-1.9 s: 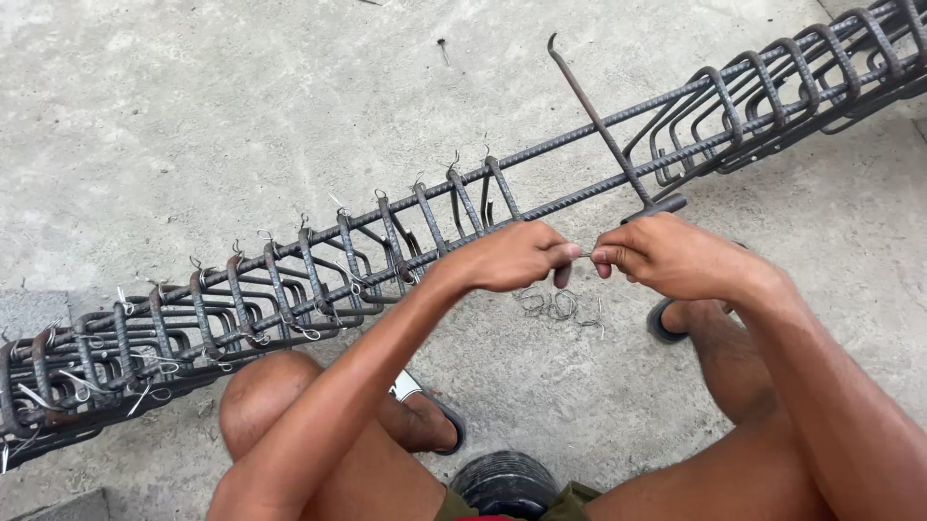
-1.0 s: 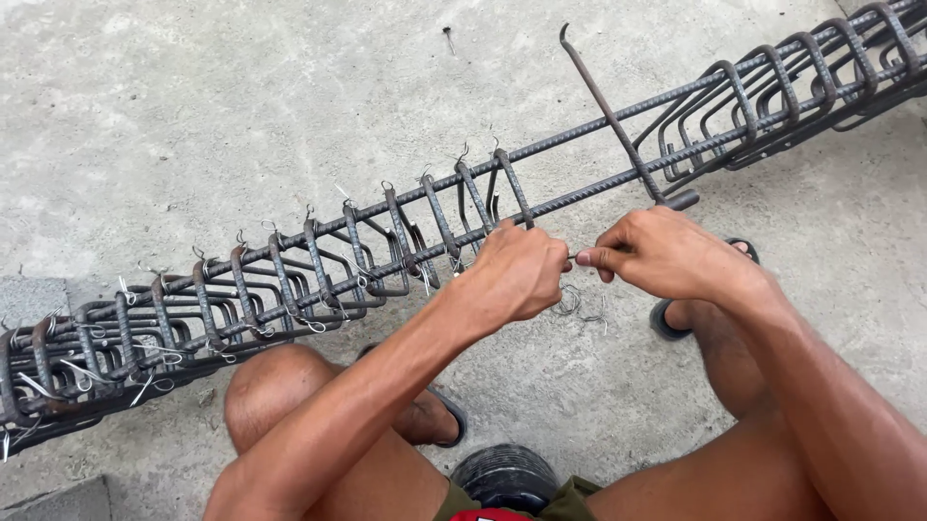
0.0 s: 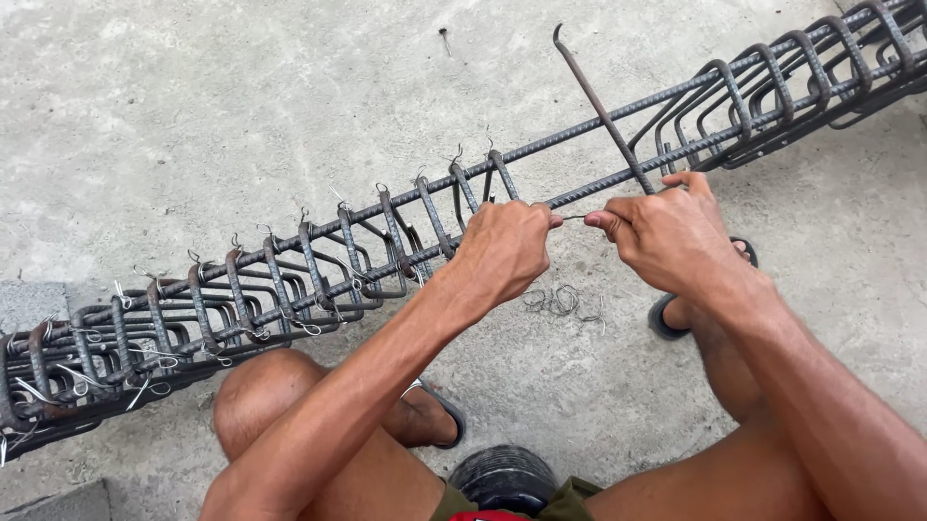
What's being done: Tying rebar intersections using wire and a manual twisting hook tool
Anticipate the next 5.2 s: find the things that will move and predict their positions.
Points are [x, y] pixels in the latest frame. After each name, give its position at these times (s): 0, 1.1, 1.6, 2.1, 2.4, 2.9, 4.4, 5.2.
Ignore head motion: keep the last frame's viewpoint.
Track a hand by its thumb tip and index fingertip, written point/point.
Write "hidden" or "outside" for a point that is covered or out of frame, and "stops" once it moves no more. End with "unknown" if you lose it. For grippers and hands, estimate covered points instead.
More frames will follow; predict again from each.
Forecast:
thin tie wire: [572, 217] [562, 301] [554, 251] [525, 262] [507, 267] [514, 239] [529, 276] [552, 222]
left hand: [553, 224]/[536, 236] [548, 294]/[524, 318] [537, 260]/[526, 286] [508, 270]/[494, 293] [485, 277]/[473, 274] [486, 234]/[477, 247] [519, 266]/[507, 284] [532, 218]/[522, 236]
right hand: [594, 214]/[623, 243] [584, 309]/[602, 329] [573, 255]/[573, 245] [553, 265]/[556, 252] [533, 278]/[535, 267] [538, 246]/[541, 239] [538, 285]/[547, 292] [573, 231]/[572, 223]

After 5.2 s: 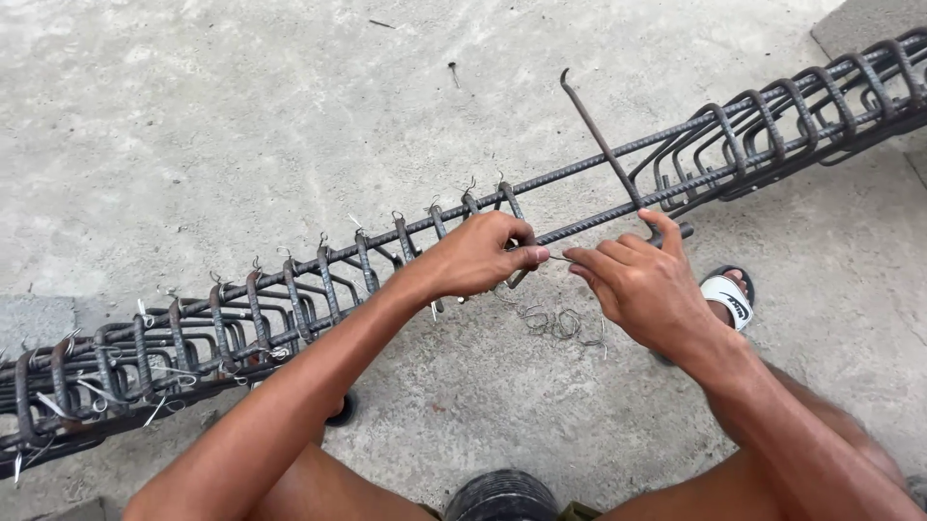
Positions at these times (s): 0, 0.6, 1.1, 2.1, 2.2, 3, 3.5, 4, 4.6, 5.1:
steel T-handle twisting hook: [613, 158] [613, 158] [613, 158] [613, 158] [613, 158] [613, 158] [613, 158] [599, 147] [636, 194] [638, 315]
thin tie wire: [556, 258] [543, 253] [536, 249] [527, 240] [528, 238] [535, 229] [537, 234] [531, 234] [525, 235] [540, 245]
left hand: [539, 254]/[529, 270] [499, 225]/[503, 224] [493, 226]/[498, 229] [488, 232]/[486, 228] [490, 230]/[487, 224] [536, 252]/[522, 238] [552, 242]/[515, 243] [513, 219]/[497, 223] [520, 225]/[508, 223] [530, 229]/[522, 232]
right hand: [575, 265]/[574, 258] [575, 278]/[564, 282] [551, 259]/[547, 276] [545, 251]/[544, 252] [546, 252]/[551, 251] [533, 214]/[535, 219] [550, 202]/[552, 210] [620, 206]/[636, 181] [681, 238]/[679, 206] [678, 373]/[716, 348]

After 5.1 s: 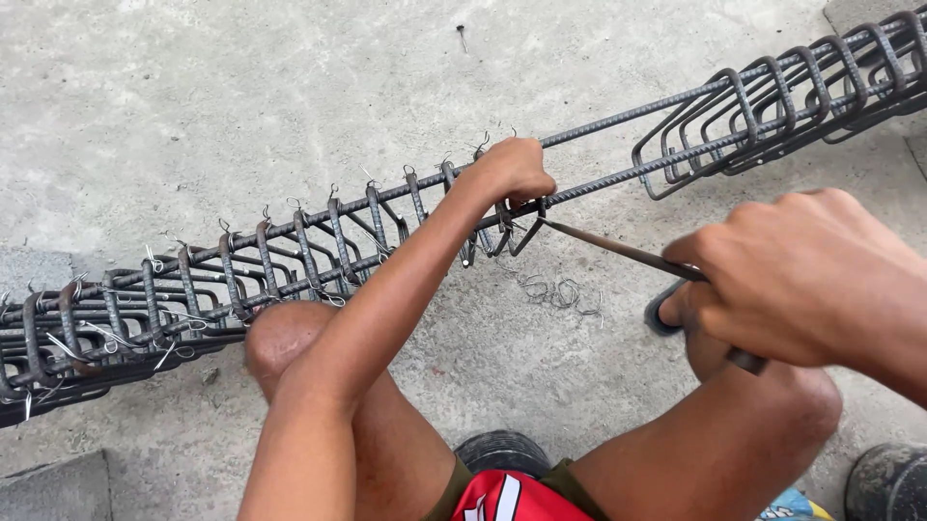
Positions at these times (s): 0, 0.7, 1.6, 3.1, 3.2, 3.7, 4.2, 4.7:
steel T-handle twisting hook: [637, 255] [636, 239] [655, 254] [619, 270] [620, 271] [609, 284] [605, 283] [610, 270]
left hand: [532, 191]/[525, 193] [540, 194]/[538, 200] [551, 196]/[537, 197] [552, 193]/[539, 201] [553, 191]/[538, 198] [547, 184]/[542, 195] [546, 183]/[538, 194] [520, 171]/[521, 182]
right hand: [673, 310]/[710, 289] [687, 268]/[692, 243] [725, 282]/[698, 271] [694, 344]/[651, 285] [688, 349]/[651, 283] [641, 350]/[627, 306] [641, 346]/[636, 298] [649, 335]/[636, 302]

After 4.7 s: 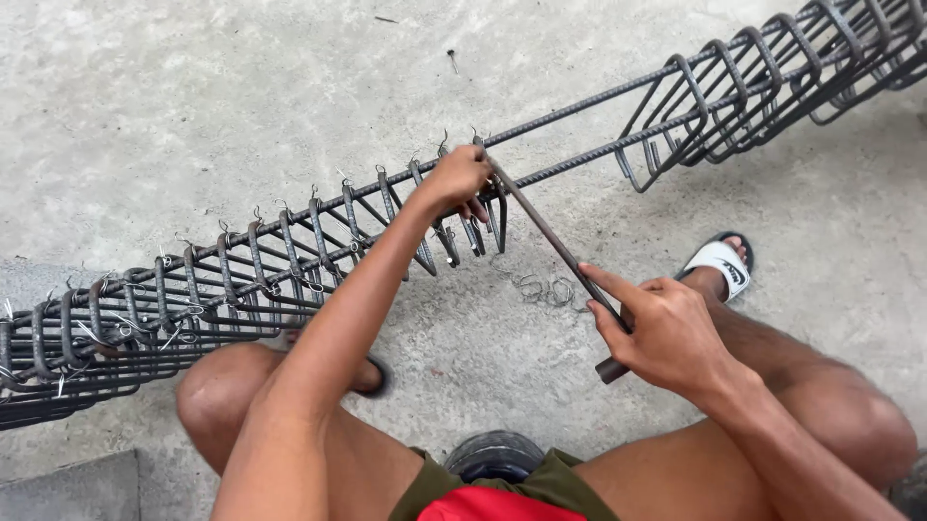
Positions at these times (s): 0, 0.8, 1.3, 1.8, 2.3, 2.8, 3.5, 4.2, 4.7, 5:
steel T-handle twisting hook: [556, 243] [610, 123] [552, 128] [563, 136] [567, 181] [598, 166] [624, 223] [617, 227] [594, 255] [584, 256]
left hand: [490, 167]/[495, 179] [511, 171]/[512, 163] [512, 184]/[516, 176] [518, 172]/[523, 169] [510, 177]/[511, 169] [526, 172]/[520, 178] [528, 168]/[526, 177] [531, 171]/[531, 174] [523, 167]/[516, 157] [510, 167]/[516, 160]
right hand: [601, 305]/[585, 272] [637, 187]/[652, 142] [573, 188]/[568, 157] [581, 191]/[578, 164] [592, 231]/[596, 216] [631, 200]/[640, 184] [707, 258]/[694, 229] [691, 284]/[680, 237] [631, 318]/[641, 295] [604, 315]/[622, 303]

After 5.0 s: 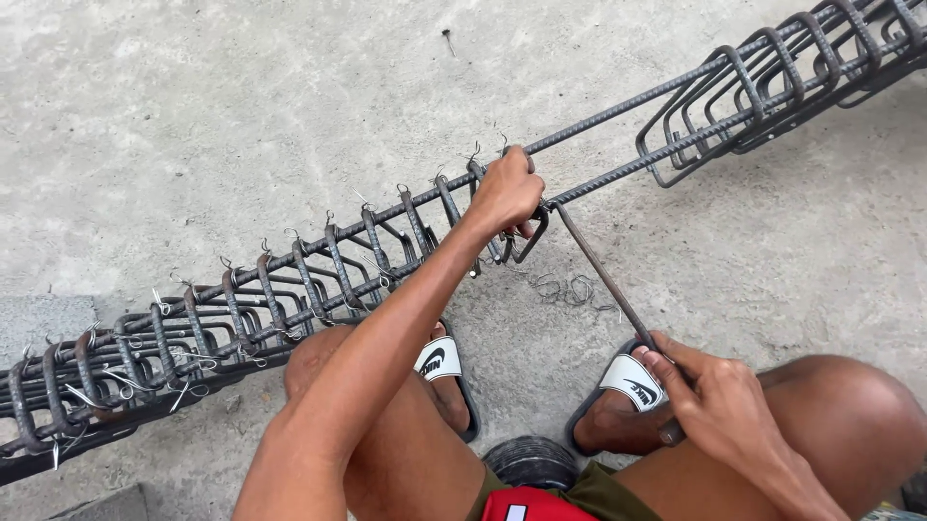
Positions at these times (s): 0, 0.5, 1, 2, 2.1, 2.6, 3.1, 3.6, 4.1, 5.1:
steel T-handle twisting hook: [616, 292] [615, 271] [632, 144] [577, 172] [550, 197] [545, 191] [545, 187] [512, 223] [511, 213] [551, 156]
thin tie wire: [550, 204] [539, 201] stops
left hand: [525, 188]/[531, 179] [527, 184]/[531, 194] [534, 208]/[536, 182] [493, 146]/[487, 132] [487, 144]/[482, 132] [475, 149]/[474, 140] [472, 149]/[464, 142] [442, 130]/[432, 126] [445, 135]/[437, 132] [443, 140]/[439, 124]
right hand: [646, 365]/[658, 344] [661, 344]/[665, 314] [670, 208]/[654, 205] [599, 234]/[592, 206] [576, 252]/[570, 226] [572, 239]/[562, 219] [569, 241]/[564, 219] [536, 280]/[535, 246] [530, 273]/[531, 244] [568, 222]/[569, 195]

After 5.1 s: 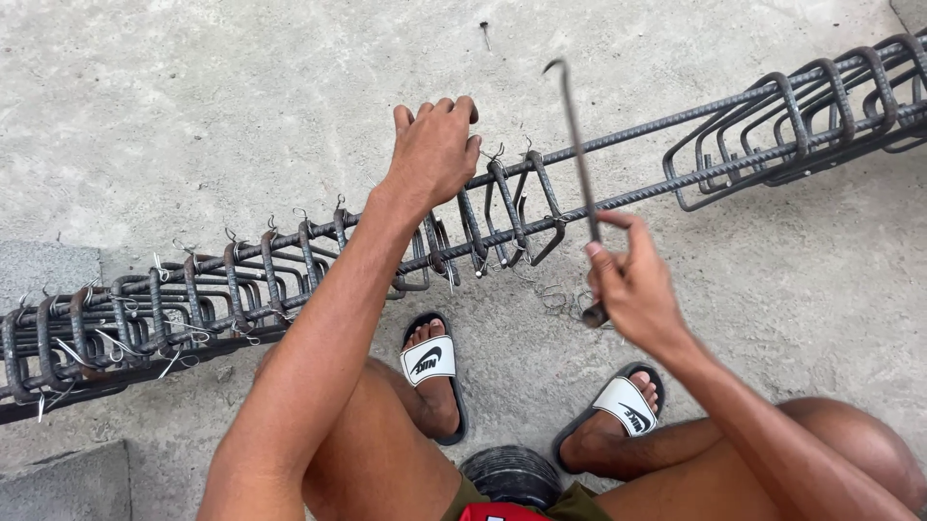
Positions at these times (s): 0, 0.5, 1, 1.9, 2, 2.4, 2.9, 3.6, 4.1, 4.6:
steel T-handle twisting hook: [584, 174] [677, 145] [746, 133] [851, 128] [853, 142] [816, 160] [815, 159] [715, 171] [718, 158] [658, 177]
thin tie wire: [553, 301] [553, 301] [553, 301] [560, 307] [568, 312] [579, 317] [586, 340] [576, 365] [586, 357] [628, 360]
rectangular rebar stirrup: [730, 143] [730, 143] [730, 143] [730, 143] [730, 143] [730, 143] [707, 151] [657, 182] [645, 182] [619, 190]
left hand: [471, 142]/[469, 125] [528, 390]/[516, 379] [562, 334]/[560, 327] [549, 326]/[548, 326] [546, 328]/[548, 327] [546, 333]/[551, 329] [571, 315]/[561, 336] [564, 342]/[556, 347] [566, 336]/[563, 333] [582, 362]/[578, 354]
right hand: [593, 247]/[597, 217] [688, 210]/[690, 185] [747, 209]/[760, 177] [842, 195]/[856, 168] [847, 209]/[865, 175] [817, 226]/[821, 202] [819, 218]/[827, 188] [741, 235]/[739, 201] [728, 218]/[729, 187] [682, 237]/[678, 203]

